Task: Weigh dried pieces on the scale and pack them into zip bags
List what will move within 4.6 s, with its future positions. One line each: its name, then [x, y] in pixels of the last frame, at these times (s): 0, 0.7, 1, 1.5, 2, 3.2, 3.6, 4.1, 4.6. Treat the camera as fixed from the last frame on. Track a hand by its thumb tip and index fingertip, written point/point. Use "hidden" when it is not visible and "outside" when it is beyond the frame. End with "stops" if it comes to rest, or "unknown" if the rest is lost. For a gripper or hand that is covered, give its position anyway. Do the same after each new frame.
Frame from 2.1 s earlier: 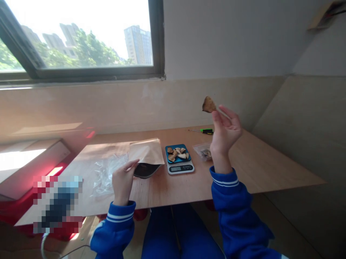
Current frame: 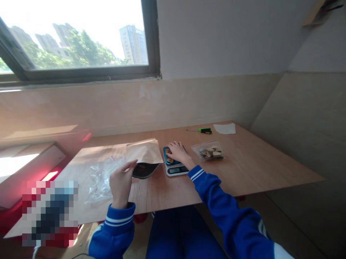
clear zip bag with red seal: hidden hidden hidden hidden hidden [115, 176] [168, 165] [167, 172] [112, 175]
left hand: [135, 164]/[136, 161] [136, 161]/[136, 158] [134, 162]/[135, 158] [134, 163]/[135, 160] [137, 172]/[139, 167] [109, 175]/[105, 176] [159, 185]/[161, 181] [158, 190]/[155, 183] [100, 189]/[90, 176]
right hand: [168, 152]/[166, 148] [168, 143]/[165, 140] [144, 172]/[138, 169] [161, 144]/[158, 143] [165, 141]/[166, 138] [196, 173]/[189, 173] [185, 175]/[179, 168] [166, 190]/[157, 187] [153, 187]/[144, 183]

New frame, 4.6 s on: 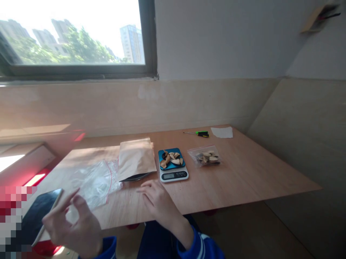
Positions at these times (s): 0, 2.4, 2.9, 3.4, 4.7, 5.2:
small tan dried slice: hidden hidden hidden hidden [135, 165] [170, 166]
left hand: [82, 200]/[71, 185] [121, 166]/[121, 163] [128, 166]/[128, 164] [125, 165]/[125, 164] [121, 164]/[121, 163] [114, 167]/[114, 165]
right hand: [143, 195]/[134, 192] [135, 164]/[128, 164] unknown

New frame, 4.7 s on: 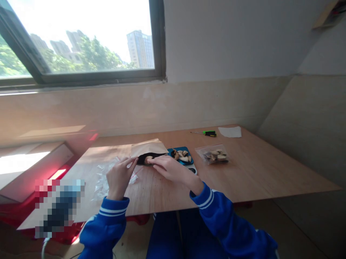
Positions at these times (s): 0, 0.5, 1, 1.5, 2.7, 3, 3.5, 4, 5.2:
clear zip bag with red seal: hidden hidden hidden [123, 176] [168, 175] [170, 172] [164, 169] [168, 169] [160, 171]
small tan dried slice: [149, 160] [180, 163] [180, 159] hidden hidden hidden hidden hidden hidden
pale dried slice: hidden hidden hidden [187, 157] [187, 157] [186, 158] [185, 159] [184, 146] [163, 169]
left hand: [136, 160]/[135, 159] [129, 162]/[128, 161] [131, 164]/[130, 163] [130, 164]/[126, 159] [162, 184]/[162, 169] [167, 182]/[165, 165] [160, 173]/[155, 162] [165, 174]/[158, 163] [156, 176]/[152, 167]
right hand: [155, 165]/[146, 161] [184, 167]/[177, 163] [185, 167]/[178, 159] [163, 195]/[154, 190] [176, 168]/[180, 167] [175, 156]/[174, 158] [186, 161]/[182, 157] [185, 149]/[182, 145] unknown

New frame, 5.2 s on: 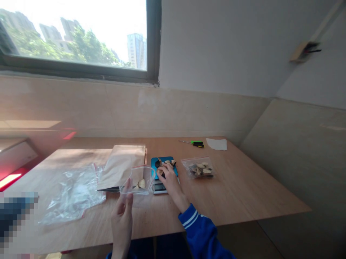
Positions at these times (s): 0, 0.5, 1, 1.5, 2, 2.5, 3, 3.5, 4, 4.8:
clear zip bag with red seal: [138, 185] [142, 184] [144, 188] [139, 187] [140, 189] [141, 190] [144, 195] [154, 212] [170, 199] [156, 222]
handful of brown dried slices: hidden [164, 162] [145, 183] [145, 182] [145, 182] [146, 182] hidden hidden hidden hidden
handful of dark and pale dried slices: [167, 163] [167, 163] [167, 163] [162, 163] [161, 164] [151, 166] [145, 188] [153, 207] [170, 198] hidden
left hand: [131, 194]/[129, 181] [135, 193]/[131, 180] [138, 194]/[135, 181] [131, 195]/[128, 182] [133, 194]/[130, 182] [133, 193]/[132, 181] [133, 196]/[136, 184] [139, 196]/[147, 184] [158, 222]/[158, 195] [125, 209]/[130, 204]

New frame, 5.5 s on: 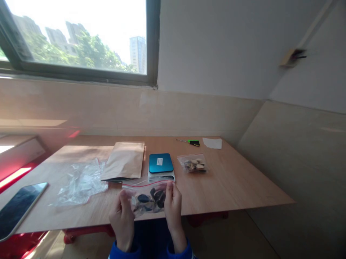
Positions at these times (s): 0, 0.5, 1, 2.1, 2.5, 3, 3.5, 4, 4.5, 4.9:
clear zip bag with red seal: [147, 199] [157, 195] [157, 196] [153, 204] [152, 204] [150, 201] [149, 204] [145, 204] [136, 208] [138, 201]
left hand: [124, 192]/[130, 203] [138, 184]/[139, 183] [137, 185]/[138, 186] [145, 192]/[147, 192] [148, 193]/[149, 191] [145, 190]/[145, 191] [148, 191]/[147, 191] [135, 189]/[136, 189] [121, 188]/[123, 194] [116, 186]/[122, 190]
right hand: [169, 181]/[159, 190] [177, 178]/[171, 184] [184, 179]/[175, 185] [153, 194]/[152, 190] [157, 189]/[155, 197] [154, 190]/[151, 191] [154, 190]/[149, 193] [154, 191]/[150, 191] [157, 192]/[153, 196] [151, 201]/[152, 185]

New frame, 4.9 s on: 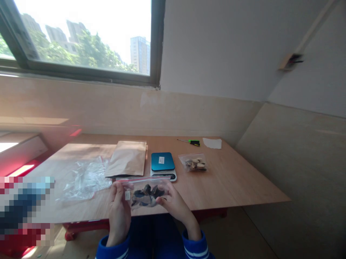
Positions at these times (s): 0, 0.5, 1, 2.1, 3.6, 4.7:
clear zip bag with red seal: [145, 194] [195, 162] [198, 171] [195, 170] stops
left hand: [122, 182]/[127, 185] [121, 185]/[125, 182] [106, 188]/[108, 186] [126, 165]/[130, 162] [129, 165]/[134, 163] [130, 163]/[134, 161]
right hand: [155, 196]/[155, 181] [200, 162]/[200, 162] [191, 171]/[198, 163] [136, 180]/[125, 179] unknown

